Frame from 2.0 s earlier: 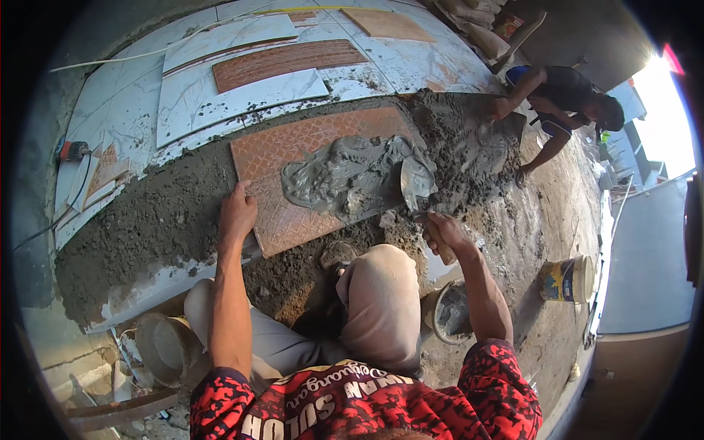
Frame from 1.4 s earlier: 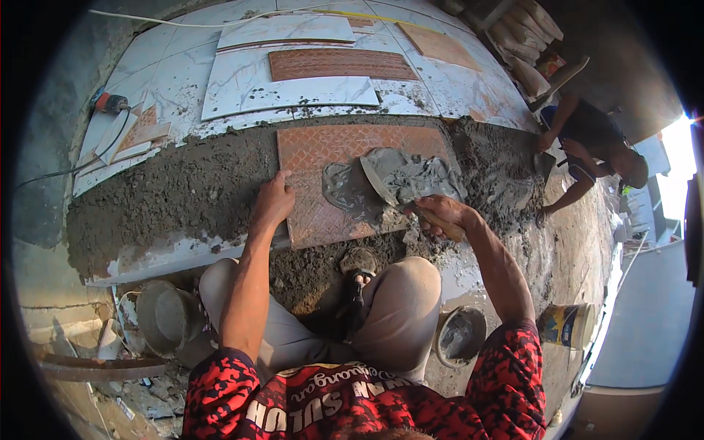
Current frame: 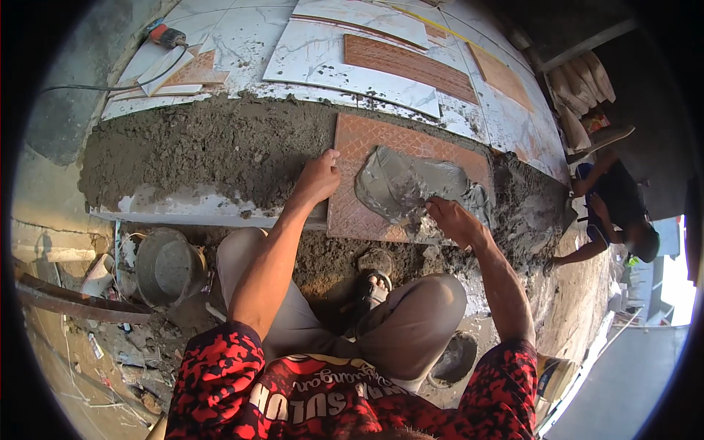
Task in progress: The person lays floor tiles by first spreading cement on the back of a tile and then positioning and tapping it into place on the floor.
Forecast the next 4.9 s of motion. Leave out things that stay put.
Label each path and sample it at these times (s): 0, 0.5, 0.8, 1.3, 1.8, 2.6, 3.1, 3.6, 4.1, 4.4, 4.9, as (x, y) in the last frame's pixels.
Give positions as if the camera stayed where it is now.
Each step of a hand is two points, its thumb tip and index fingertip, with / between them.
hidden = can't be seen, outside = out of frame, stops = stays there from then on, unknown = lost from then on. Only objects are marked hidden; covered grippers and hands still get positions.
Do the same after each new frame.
steel trowel with wooden handle: (400, 189) (380, 183) (390, 207) (417, 209) (438, 218) (450, 195) (477, 214) (457, 236) (371, 219) (373, 250) (395, 227)
left hand: (334, 168)/(335, 153) (318, 154)/(318, 141) (314, 151)/(315, 138) (319, 154)/(321, 141) (318, 156)/(320, 142) stops
right hand: (431, 205)/(432, 211) (402, 195)/(410, 207) (424, 218)/(425, 233) (446, 229)/(442, 238) (459, 244)/(455, 255) (459, 214)/(456, 229) (486, 231)/(485, 243) (476, 260)/(466, 269) (404, 245)/(402, 244) (413, 276)/(410, 264) (439, 248)/(437, 238)

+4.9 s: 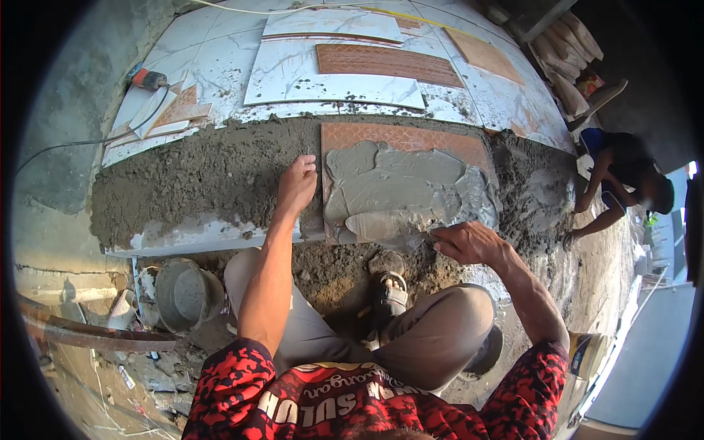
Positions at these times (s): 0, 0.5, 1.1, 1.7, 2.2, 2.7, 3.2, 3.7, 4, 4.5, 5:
steel trowel with wooden handle: (393, 227) (428, 161) (402, 158) (459, 162) (471, 156) (486, 171) (460, 184) (494, 190) (493, 234) (490, 244) (410, 202)
left hand: (306, 173)/(309, 157) (308, 173)/(310, 156) (307, 175)/(307, 158) (312, 176)/(312, 159) (308, 179)/(308, 161) (312, 178)/(312, 161) (315, 176)/(315, 160) (311, 173)/(314, 161) (315, 170)/(317, 159) (297, 178)/(297, 164) (298, 193)/(299, 183)
right hand: (440, 241)/(438, 231) (443, 184)/(448, 189) (430, 179)/(435, 185) (478, 180)/(481, 195) (492, 180)/(492, 187) (496, 189)/(495, 197) (471, 196)/(466, 213) (503, 209)/(500, 218) (494, 258)/(484, 265) (498, 267)/(485, 277) (433, 218)/(423, 233)

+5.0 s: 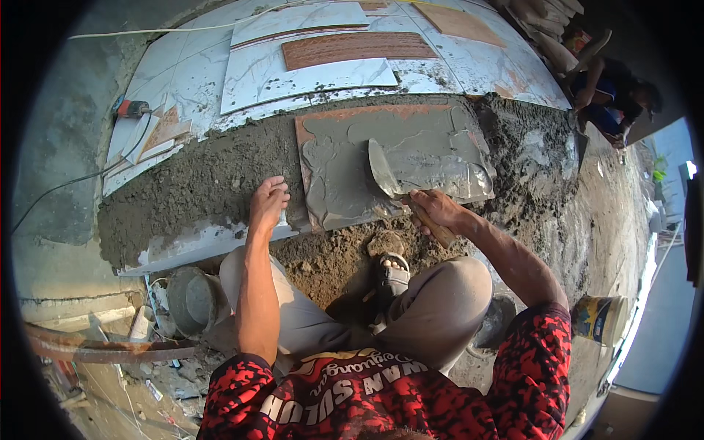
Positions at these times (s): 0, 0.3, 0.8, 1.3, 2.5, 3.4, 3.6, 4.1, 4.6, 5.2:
large rectangular tile with cement-coated terracotta back: (393, 163) (393, 163) (393, 163) (393, 163) (388, 157) (375, 152) (319, 154) (231, 192) stops
steel trowel with wooden handle: (388, 178) (340, 195) (430, 187) (454, 159) hidden hidden hidden hidden hidden (485, 332)
left hand: (280, 188)/(282, 178) (287, 195)/(290, 189) (296, 198)/(300, 197) (288, 202)/(293, 202) (307, 211)/(307, 211) (280, 213)/(282, 195) (204, 232)/(206, 213) (154, 262)/(156, 252) (143, 259)/(161, 249) (135, 281)/(145, 282)
right hand: (413, 191)/(408, 208) (377, 199)/(384, 210) (458, 213)/(461, 208) (476, 181)/(477, 190) (507, 192)/(495, 191) (507, 160)/(489, 166) (473, 143)/(459, 153) (343, 152)/(348, 179) (328, 189)/(336, 190) (506, 338)/(511, 331)

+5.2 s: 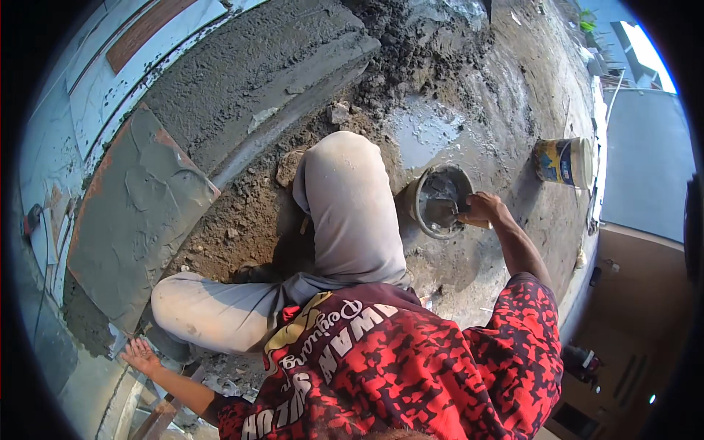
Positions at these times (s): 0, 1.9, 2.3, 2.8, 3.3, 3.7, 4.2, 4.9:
steel trowel with wooden handle: (442, 211) (160, 339) (170, 331) (174, 335) (135, 340) (165, 143) (265, 71) (350, 50)
left hand: (120, 350)/(128, 342) (187, 355)/(189, 349) (187, 352)/(187, 348) (188, 353)/(189, 348) (196, 369)/(197, 364) (155, 361)/(144, 355) (214, 214)/(218, 211) (215, 200)/(222, 194)
right hand: (468, 212)/(471, 202) (164, 315)/(164, 314) (177, 308)/(177, 307) (170, 315)/(171, 309) (138, 304)/(129, 302) (217, 104)/(200, 92) (321, 54)/(300, 53) (399, 80)/(388, 69)

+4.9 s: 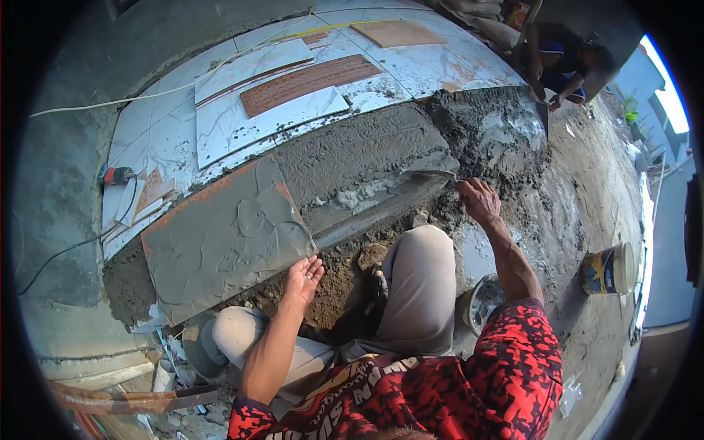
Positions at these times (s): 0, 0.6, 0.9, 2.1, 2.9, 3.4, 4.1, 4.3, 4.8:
steel trowel with wooden handle: (436, 168) (439, 178) (451, 207) (447, 175) (384, 207) (323, 248) (318, 248) (347, 220) (417, 187)
left hand: (305, 259)/(311, 257) (309, 255)/(316, 253) (304, 256)/(312, 255) (305, 254)/(313, 255) (299, 271)/(307, 269) (281, 270)/(301, 267) (288, 274)/(301, 269) stops
right hand: (469, 197)/(462, 187) (446, 207)/(449, 208) (455, 241)/(460, 232) (470, 191)/(472, 202) (411, 213)/(416, 226) (354, 273)/(357, 267) (343, 261)/(347, 261) (384, 231)/(390, 230) (449, 196)/(449, 197)

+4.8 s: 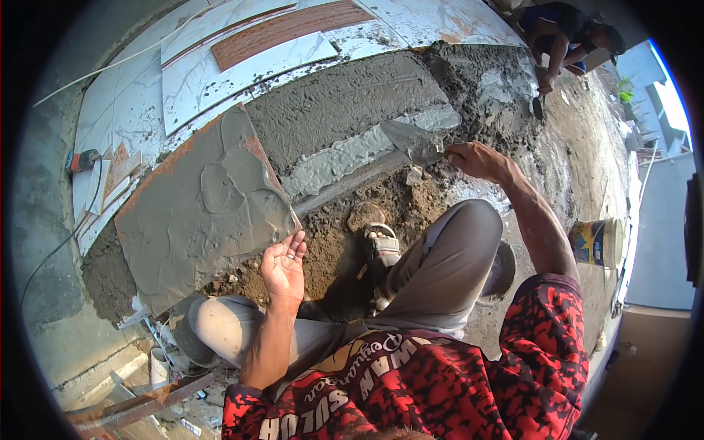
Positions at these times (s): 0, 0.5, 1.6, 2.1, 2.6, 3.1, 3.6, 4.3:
steel trowel with wooden handle: (418, 144) (463, 156) (420, 153) (387, 177) (378, 171) (326, 220) (464, 165) (170, 340)
left hand: (277, 244)/(287, 237) (276, 245)/(288, 234) (274, 238)/(290, 226) (278, 239)/(292, 226) (280, 241)/(292, 229) (275, 243)/(286, 230) (281, 238)/(291, 230) (304, 205)/(307, 211)
right hand: (455, 157)/(454, 157) (487, 178)/(486, 183) (403, 190)/(410, 185) (414, 211)/(416, 201) (390, 209)/(393, 203) (368, 239)/(356, 232) (467, 206)/(471, 196) (176, 311)/(174, 311)

